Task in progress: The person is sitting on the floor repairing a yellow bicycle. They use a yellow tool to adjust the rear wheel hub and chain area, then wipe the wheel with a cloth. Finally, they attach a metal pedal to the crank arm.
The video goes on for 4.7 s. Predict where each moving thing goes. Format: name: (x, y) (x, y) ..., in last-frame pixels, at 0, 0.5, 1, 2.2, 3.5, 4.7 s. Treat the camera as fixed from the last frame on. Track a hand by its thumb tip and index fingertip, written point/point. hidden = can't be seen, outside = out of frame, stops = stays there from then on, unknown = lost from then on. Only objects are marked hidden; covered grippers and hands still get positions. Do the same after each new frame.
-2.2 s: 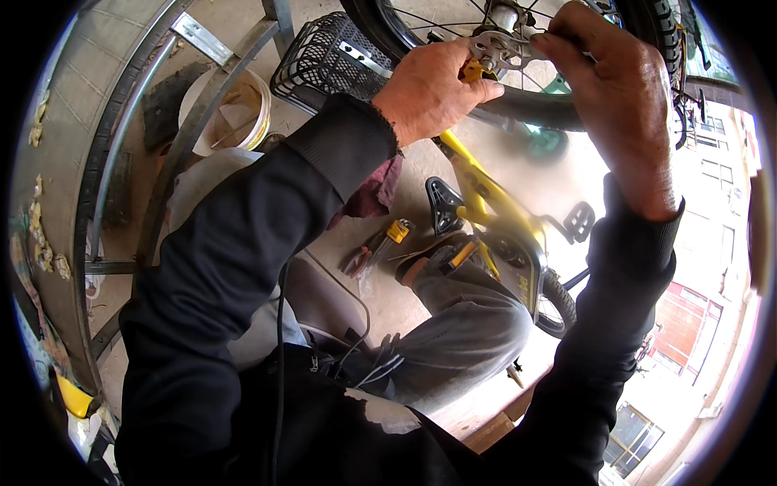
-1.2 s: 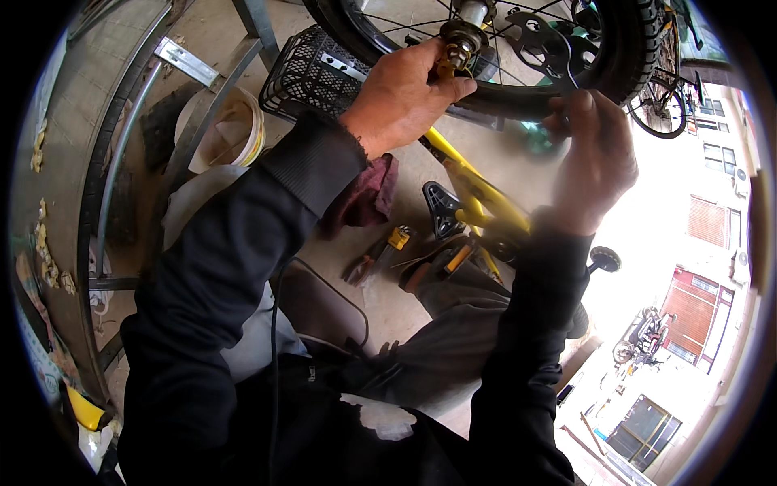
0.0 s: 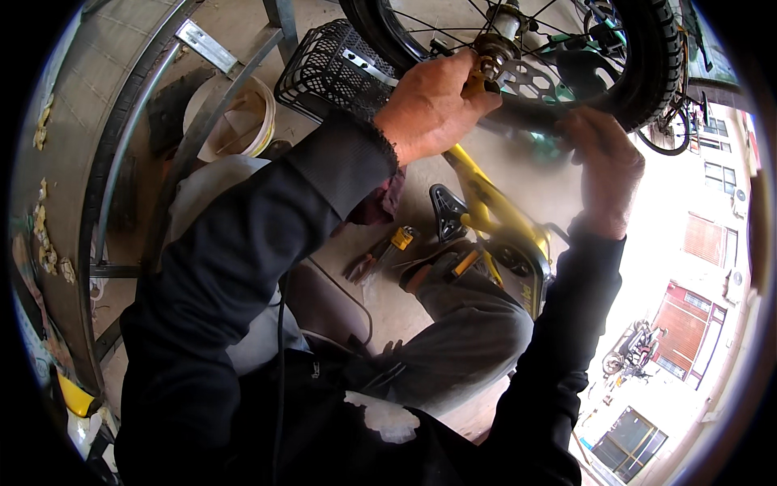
flat silver multi-hole wrench: (538, 87) (528, 65) (510, 52) (504, 55) (529, 78) (517, 74)
left hand: (497, 103)/(476, 84) (496, 101)/(480, 80) (495, 101)/(477, 81) (500, 110)/(489, 94) (497, 106)/(493, 90) (499, 111)/(480, 90)
right hand: (570, 119)/(566, 113) (571, 78)/(570, 68) (550, 43)/(567, 44) (532, 54)/(561, 63) (547, 102)/(555, 96) (534, 96)/(542, 94)

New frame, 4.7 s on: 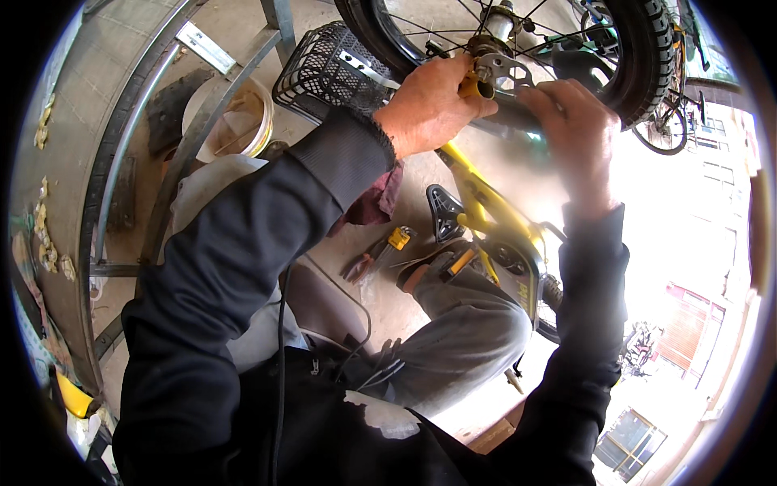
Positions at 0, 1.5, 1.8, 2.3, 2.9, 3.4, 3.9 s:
flat silver multi-hole wrench: (510, 74) (511, 69) (515, 68) (516, 74) (560, 88) (525, 74) (505, 57)
right hand: (527, 96)/(535, 94) (542, 83)/(566, 90) (544, 86)/(566, 94) (536, 94)/(555, 101) (566, 116)/(569, 108) (556, 95)/(559, 88) (548, 57)/(558, 53)

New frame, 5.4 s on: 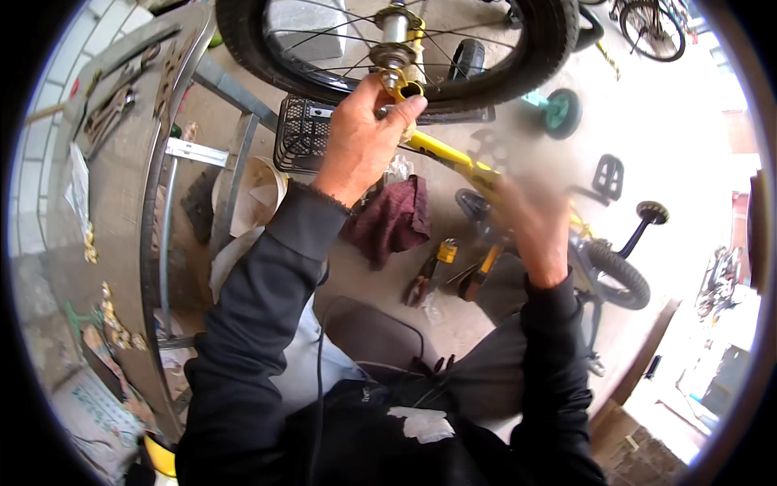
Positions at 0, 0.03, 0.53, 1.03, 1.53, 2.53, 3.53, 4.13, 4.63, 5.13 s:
flat silver multi-hole wrench: (489, 164) (485, 170) (449, 189) (435, 208) (430, 230) (421, 264) (392, 276) hidden hidden hidden
maroon cloth: (392, 220) (392, 220) (392, 220) (392, 220) (392, 220) (392, 220) (392, 220) (415, 213) (427, 224) (451, 286)
left hand: (423, 102)/(411, 87) (420, 102)/(409, 89) (401, 107)/(392, 91) (388, 122)/(380, 108) (410, 182)/(395, 182) (404, 252)/(392, 259) (411, 232)/(401, 225) (408, 240)/(403, 232) (385, 204)/(375, 196) (395, 184)/(401, 171)
right hand: (498, 178)/(500, 189) (493, 184)/(496, 194) (450, 206)/(461, 208) (441, 222)/(450, 222) (443, 209)/(442, 207) (397, 277)/(404, 274) (396, 283)/(397, 282) (386, 240)/(388, 239) (384, 225)/(387, 228) (427, 221)/(457, 185)

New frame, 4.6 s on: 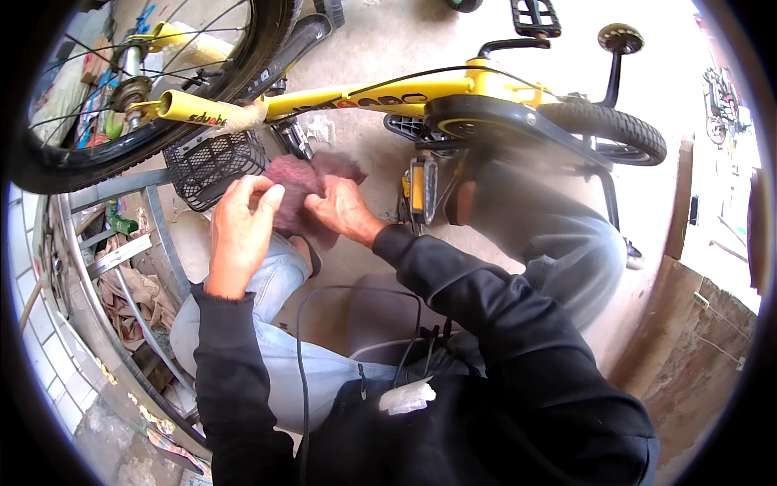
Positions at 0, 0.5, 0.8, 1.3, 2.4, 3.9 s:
maroon cloth: (306, 192) (264, 293) (225, 248) outside (33, 151) (87, 141)
yellow bicycle's black front wheel: (134, 67) (134, 67) (134, 67) (137, 61) (118, 52) (108, 71)
left hand: (275, 188)/(267, 185) (236, 179)/(248, 157) (245, 119)/(285, 116) (108, 162)/(92, 172) (87, 171)/(68, 151) (83, 180)/(70, 149)
right hand: (313, 197)/(323, 195) (276, 202)/(287, 139) (318, 190)/(308, 119) unknown

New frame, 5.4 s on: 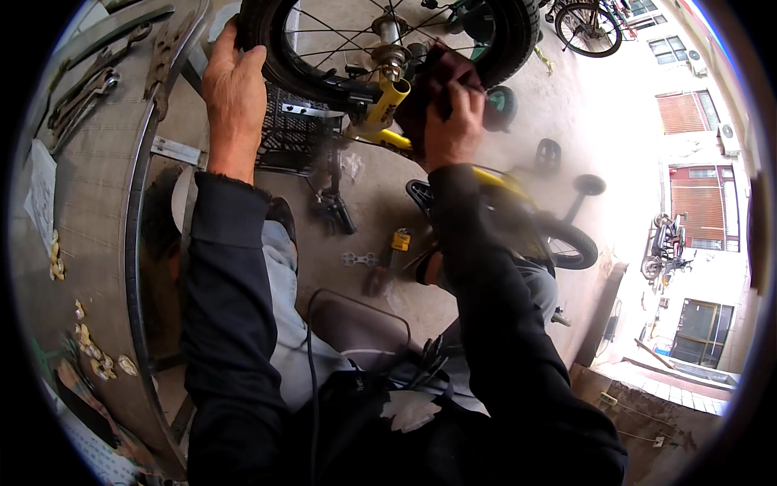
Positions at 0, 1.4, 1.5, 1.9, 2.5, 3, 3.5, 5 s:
maroon cloth: (435, 91) (417, 86) (457, 81) (462, 101) (424, 100) (434, 153) (426, 102) (440, 66)
yellow bicycle's black front wheel: (388, 34) (385, 34) (388, 35) (389, 36) (386, 36) (390, 35) (386, 37) (372, 37)
left hand: (260, 44)/(247, 19) (273, 46)/(253, 36) (277, 45)/(259, 34) (280, 43)/(259, 31) (276, 46)/(259, 36) (278, 61)/(259, 52) (277, 60)/(265, 53) (269, 60)/(257, 54)
right hand: (431, 106)/(442, 85) (440, 69)/(455, 49) (479, 64)/(494, 48) (479, 94)/(492, 75) (440, 88)/(449, 64) (457, 139)/(466, 117) (444, 83)/(454, 61) (431, 103)/(429, 76)

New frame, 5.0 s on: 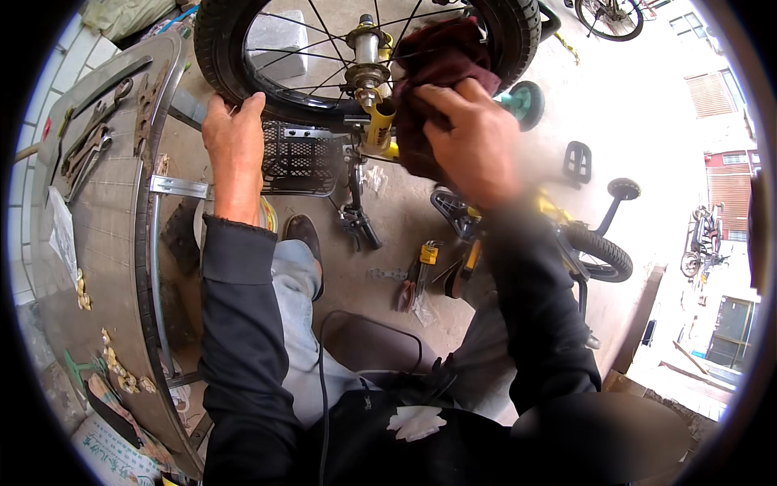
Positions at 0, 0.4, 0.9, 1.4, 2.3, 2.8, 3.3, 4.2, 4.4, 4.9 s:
maroon cloth: (439, 75) (442, 84) (457, 98) (438, 134) (428, 114) (463, 98) (429, 112) (433, 93) (419, 94) (408, 110)
yellow bicycle's black front wheel: (367, 49) (356, 52) (343, 51) (356, 50) (361, 54) (353, 53) (343, 53) (361, 52) (359, 52) (345, 53)
left hand: (260, 90)/(250, 84) (246, 85)/(218, 69) (245, 94)/(231, 84) (246, 90)/(234, 80) (261, 94)/(255, 90) (260, 93)/(252, 92) (249, 94)/(226, 79) (272, 102)/(268, 102) (270, 103)/(267, 102) (264, 102)/(261, 104)
right hand: (434, 120)/(428, 89) (427, 123)/(434, 79) (433, 129)/(443, 91) (438, 146)/(440, 121) (429, 139)/(428, 112) (489, 107)/(502, 78) (441, 125)/(446, 101) (437, 104)/(452, 77) (421, 123)/(425, 93) (412, 112)/(419, 96)

